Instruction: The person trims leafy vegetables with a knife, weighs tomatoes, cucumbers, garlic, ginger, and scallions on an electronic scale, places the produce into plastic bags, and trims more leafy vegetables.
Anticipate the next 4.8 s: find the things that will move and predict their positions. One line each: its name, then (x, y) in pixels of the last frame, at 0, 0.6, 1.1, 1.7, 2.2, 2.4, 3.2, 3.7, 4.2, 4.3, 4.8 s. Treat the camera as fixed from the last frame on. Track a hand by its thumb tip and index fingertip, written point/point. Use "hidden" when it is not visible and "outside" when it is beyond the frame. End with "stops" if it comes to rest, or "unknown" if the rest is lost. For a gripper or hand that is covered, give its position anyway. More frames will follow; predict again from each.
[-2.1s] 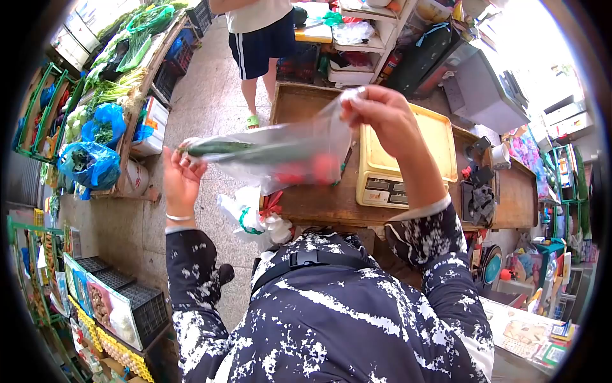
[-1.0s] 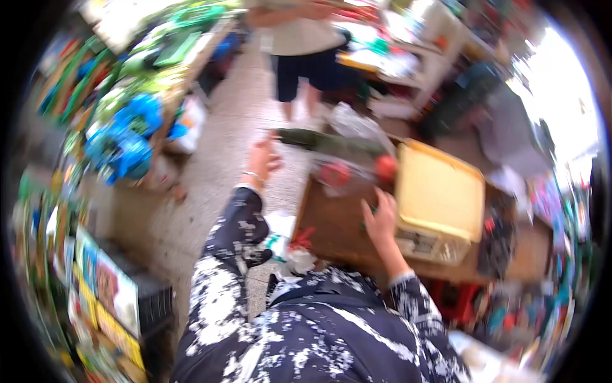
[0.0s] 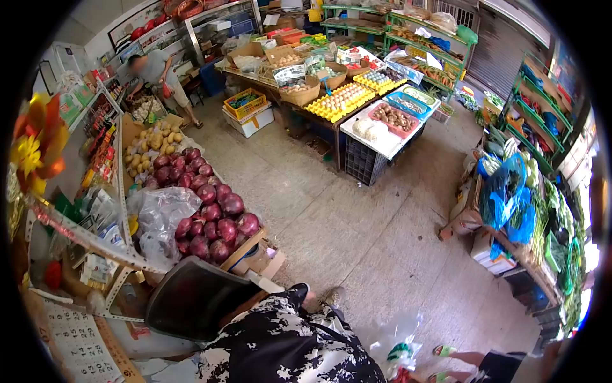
green-handled knife: hidden (415, 306) (393, 370) outside stops
thin translucent plastic bag: hidden hidden hidden hidden hidden hidden hidden (392, 330) (405, 311) (408, 302) (377, 328)
left hand: (314, 296)/(310, 303) (340, 246)/(337, 249) (352, 285)/(350, 284) (360, 333)/(358, 332) (402, 317)/(407, 313) (406, 320)/(415, 314) (374, 306)/(375, 305) (377, 330)/(376, 330) (405, 294)/(397, 295) (414, 292)/(406, 292) (360, 319)/(357, 312)
right hand: outside/(417, 382) (420, 316)/(422, 307) (398, 379)/(404, 373) outside (414, 367)/(432, 366) (431, 341)/(447, 339) (427, 338)/(425, 341) (431, 339)/(429, 342) (429, 337)/(427, 341) (428, 335)/(427, 338) (423, 336)/(425, 337)

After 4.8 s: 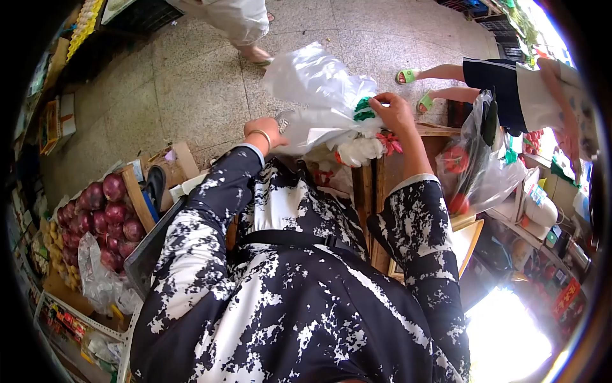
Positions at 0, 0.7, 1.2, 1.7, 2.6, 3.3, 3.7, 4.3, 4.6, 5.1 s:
thin translucent plastic bag: (311, 129) (316, 124) (299, 145) (233, 156) (368, 256) (390, 265) (404, 242) (408, 259) (390, 242) (412, 212)
white garlic bulb: hidden hidden hidden (415, 182) (444, 273) (444, 273) (444, 273) (444, 273) (445, 270) (398, 206)
left hand: (283, 137)/(273, 132) (313, 139)/(310, 132) (264, 156)/(263, 150) (226, 160)/(228, 156) (365, 244)/(366, 237) (384, 259)/(393, 253) (400, 253)/(410, 236) (412, 226)/(424, 228) (390, 224)/(393, 218) (393, 205)/(396, 198)
right hand: (373, 102)/(377, 100) (372, 215)/(373, 210) (382, 217)/(384, 211) (404, 182)/(423, 180) (410, 284)/(406, 304) (407, 280)/(415, 274) (395, 253)/(391, 249) (420, 269)/(418, 271) (440, 268)/(450, 276) (405, 226)/(419, 212)

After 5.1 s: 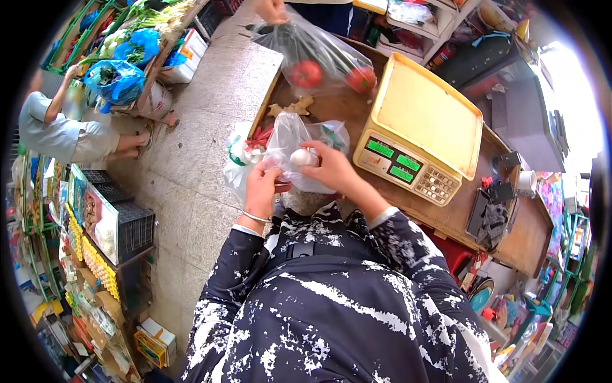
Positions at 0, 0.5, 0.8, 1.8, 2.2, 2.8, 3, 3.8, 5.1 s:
thin translucent plastic bag: (301, 151) (279, 145) (290, 140) (305, 136) (314, 130) (308, 132) (309, 133) (301, 126) (301, 113)
white garlic bulb: (302, 159) (286, 145) (294, 145) (304, 132) (309, 127) (308, 127) (309, 127) (302, 129) hidden
piece of ginger root: (292, 107) (292, 107) (292, 107) (444, 118) (453, 140) (453, 140) (453, 140) (327, 150) hidden
bunch of scallions: hidden hidden hidden hidden hidden hidden hidden (90, 45) (155, 57)
left hand: (280, 170)/(281, 162) (262, 174)/(265, 165) (262, 177)/(265, 167) (272, 173)/(273, 164) (275, 155)/(276, 146) (270, 155)/(269, 147) (269, 154)/(265, 146) (268, 147)/(273, 147) (258, 176)/(261, 175)
right hand: (308, 165)/(307, 142) (292, 105)/(286, 99) (314, 85)/(311, 82) (438, 125)/(447, 114) (453, 183)/(470, 184) (448, 177)/(474, 188) (466, 150)/(492, 147) (336, 126)/(319, 139) (158, 37)/(143, 47)

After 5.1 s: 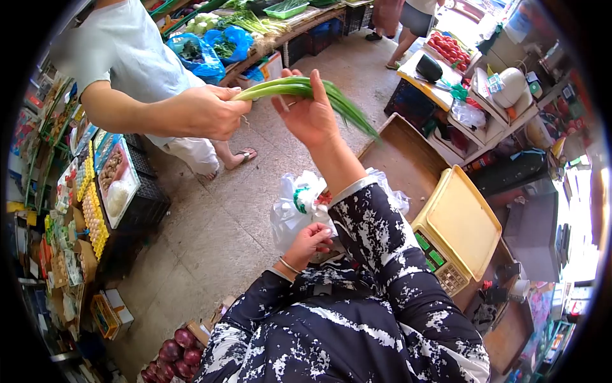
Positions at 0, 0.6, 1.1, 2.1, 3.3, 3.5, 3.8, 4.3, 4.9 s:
green-handled knife: (396, 228) (396, 228) (396, 228) (396, 228) (396, 228) (396, 228) (396, 228) (387, 236) (384, 234)
thin translucent plastic bag: (382, 196) (358, 202) (352, 197) (355, 188) (370, 195) (392, 182) (415, 158) (419, 154) (419, 154)
white garlic bulb: hidden hidden (367, 199) (370, 202) (403, 209) (409, 210) (436, 183) (432, 186) (432, 186)
bunch of scallions: (304, 90) (486, 196) (471, 222) (443, 137) (357, 182) (372, 171) (405, 153) (411, 150) (411, 150)
left hand: (329, 232)/(330, 232) (339, 234)/(337, 231) (338, 224)/(329, 210) (341, 183)/(349, 181) (347, 150)/(355, 149) (364, 130)/(370, 131) (392, 116)/(391, 119) (252, 267)/(250, 269) (309, 265)/(308, 260)
right hand: (316, 75)/(295, 72) (476, 196)/(468, 196) (489, 240)/(493, 245) (400, 179)/(412, 166) (426, 230)/(421, 221) (463, 201)/(459, 197) (471, 159)/(468, 154) (393, 254)/(400, 239) (387, 249)/(390, 235)

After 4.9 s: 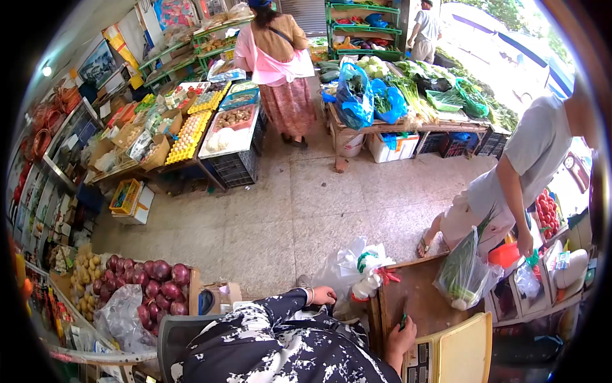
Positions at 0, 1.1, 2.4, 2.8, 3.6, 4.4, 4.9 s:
green-handled knife: (404, 316) (296, 172) (313, 102) (314, 95) (285, 77) (304, 55) (299, 44)
left hand: (333, 301)/(334, 298) (238, 163)/(244, 166) (282, 41)/(283, 40) (277, 40)/(279, 39) (246, 43)/(254, 41) (254, 115)/(252, 116) (265, 73)/(265, 74)
right hand: (399, 326)/(409, 317) (313, 202)/(312, 202) (329, 130)/(328, 132) (329, 125)/(329, 127) (296, 100)/(296, 102) (309, 71)/(309, 72) (304, 58)/(304, 60)

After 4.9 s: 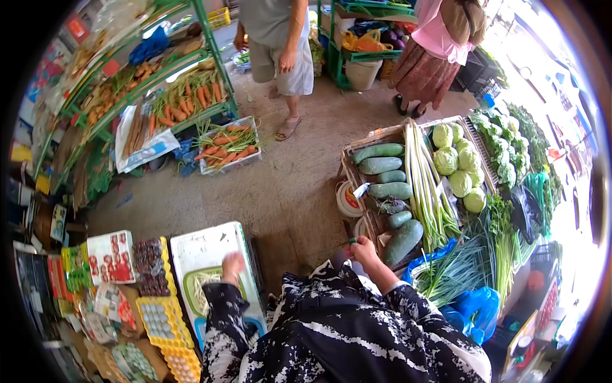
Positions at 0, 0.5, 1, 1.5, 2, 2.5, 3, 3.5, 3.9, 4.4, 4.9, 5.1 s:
green-handled knife: (350, 235) (345, 147) (318, 116) (347, 88) (324, 61) (306, 51) (296, 31) (287, 15) (281, 22) (259, 20) (249, 22) (247, 23)
left hand: (241, 259)/(242, 260) (252, 236)/(251, 240) (237, 164)/(240, 168) (220, 131)/(222, 136) (257, 104)/(260, 103) (235, 60)/(236, 63) (234, 43)/(234, 46) (228, 32)/(226, 36) (223, 45)/(224, 48) (198, 40)/(198, 42) stops
right hand: (353, 246)/(350, 243) (346, 157)/(344, 156) (319, 123)/(317, 124) (347, 92)/(344, 95) (325, 63)/(325, 65) (306, 57)/(307, 58) (295, 35)/(295, 36) (285, 17)/(286, 18) (281, 22)/(280, 23) (258, 20)/(258, 21) (247, 22)/(247, 23) (245, 23)/(245, 25)

